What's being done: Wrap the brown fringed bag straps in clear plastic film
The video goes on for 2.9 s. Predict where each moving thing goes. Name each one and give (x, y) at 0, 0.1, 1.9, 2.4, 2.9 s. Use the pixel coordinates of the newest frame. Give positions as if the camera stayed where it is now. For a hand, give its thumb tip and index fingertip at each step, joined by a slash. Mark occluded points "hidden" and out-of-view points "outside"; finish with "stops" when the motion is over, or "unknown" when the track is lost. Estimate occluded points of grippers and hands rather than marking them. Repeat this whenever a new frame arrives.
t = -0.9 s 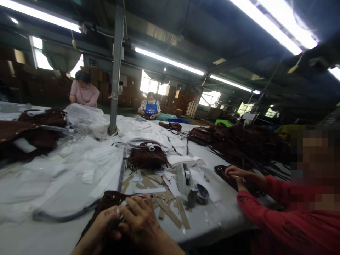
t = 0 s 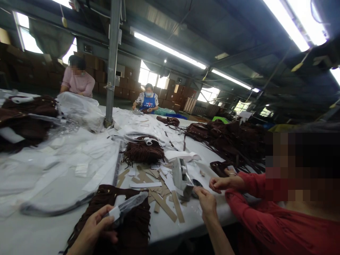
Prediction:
brown fringed bag with plastic-wrapped straps: (114, 222) (115, 222) (119, 201) (120, 196) (109, 224)
right hand: (194, 186)/(192, 188) (192, 191)/(190, 194) (188, 169)/(191, 178) (196, 179)/(204, 186) (149, 212)/(150, 216)

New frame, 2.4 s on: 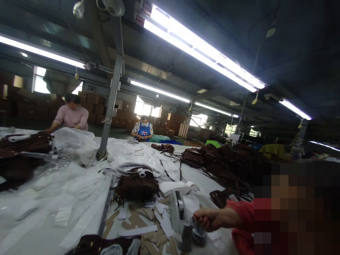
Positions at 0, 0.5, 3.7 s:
brown fringed bag with plastic-wrapped straps: (104, 247) outside outside
right hand: (190, 214)/(199, 222) outside outside

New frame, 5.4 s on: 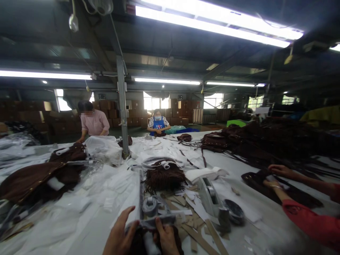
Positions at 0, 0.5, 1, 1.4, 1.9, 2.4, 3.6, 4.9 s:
brown fringed bag with plastic-wrapped straps: (150, 237) (151, 232) (152, 228) (154, 234) outside outside (153, 230) (147, 235)

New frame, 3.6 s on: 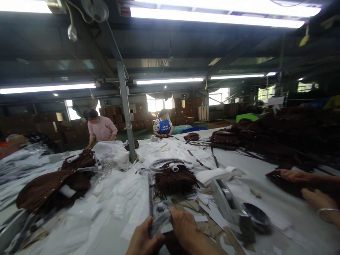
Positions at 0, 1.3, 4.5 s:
brown fringed bag with plastic-wrapped straps: (166, 241) (160, 248) (155, 216)
left hand: (163, 228)/(158, 229) (153, 219)/(151, 233) (152, 208)/(154, 207)
right hand: (174, 215)/(170, 218) (164, 234)/(160, 217) (150, 206)/(149, 207)

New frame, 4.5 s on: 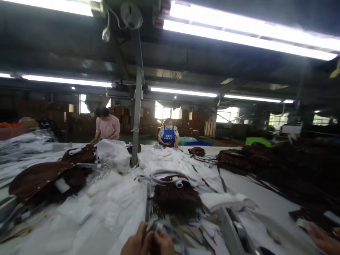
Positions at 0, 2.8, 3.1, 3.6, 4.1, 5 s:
brown fringed bag with plastic-wrapped straps: (154, 242) hidden hidden outside outside (165, 235)

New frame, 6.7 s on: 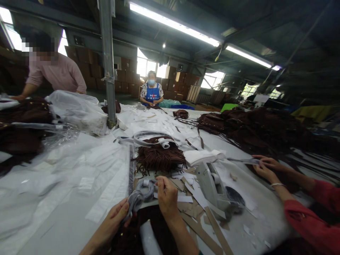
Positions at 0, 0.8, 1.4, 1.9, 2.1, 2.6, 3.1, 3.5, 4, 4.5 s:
brown fringed bag with plastic-wrapped straps: (146, 227) (146, 228) (139, 248) (146, 235) (148, 231) (146, 219) (135, 217) (129, 235) (138, 216) (134, 229)
small cardboard strip: hidden hidden hidden hidden hidden (171, 185) (139, 200) (138, 200) hidden hidden
left hand: (133, 201)/(136, 212) (124, 198)/(137, 200) (124, 201)/(136, 202) (124, 199)/(136, 202) (123, 197)/(136, 201) (123, 197)/(136, 199) (124, 196)/(134, 204) (124, 197)/(131, 203) (130, 204)/(131, 207) (133, 206)/(132, 210)
right hand: (161, 178)/(156, 180) (176, 182)/(174, 181) (184, 178)/(184, 181) (173, 187)/(173, 185) (175, 190)/(174, 189) (175, 187)/(172, 187) (144, 201)/(146, 209) (141, 200)/(143, 205) (139, 203)/(138, 204) (138, 204)/(137, 204)

